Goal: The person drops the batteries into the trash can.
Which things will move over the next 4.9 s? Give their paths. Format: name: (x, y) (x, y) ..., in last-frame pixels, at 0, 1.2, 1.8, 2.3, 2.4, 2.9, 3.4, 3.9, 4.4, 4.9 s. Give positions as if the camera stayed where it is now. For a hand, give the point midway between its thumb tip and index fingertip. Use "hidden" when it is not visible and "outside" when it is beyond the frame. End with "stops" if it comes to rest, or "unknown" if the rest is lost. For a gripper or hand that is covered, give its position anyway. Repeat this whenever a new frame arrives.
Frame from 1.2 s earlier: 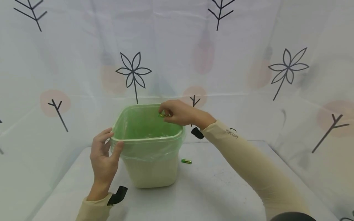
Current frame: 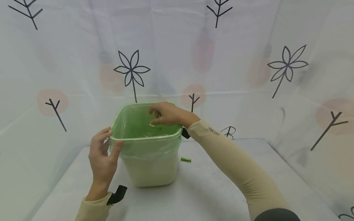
green and gold battery: (186, 160) (186, 160) (186, 160) (186, 160) (185, 159) (186, 160) (188, 162) (189, 163) (192, 160) (199, 150)
right hand: (155, 119) (189, 120) (189, 148) (188, 158) (188, 159) (191, 161) (192, 165) (193, 166) (196, 162) (202, 153)

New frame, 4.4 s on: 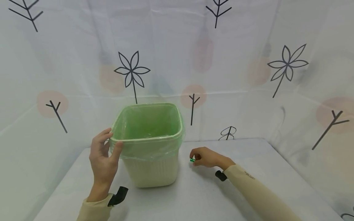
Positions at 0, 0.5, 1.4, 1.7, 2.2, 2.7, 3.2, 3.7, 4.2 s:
green and gold battery: (193, 160) (199, 150) (184, 112) (169, 111) (156, 117) (152, 120) hidden hidden hidden
right hand: (197, 163) (203, 153) (188, 115) (172, 114) (159, 119) (155, 122) (156, 123) (155, 123) (155, 119)

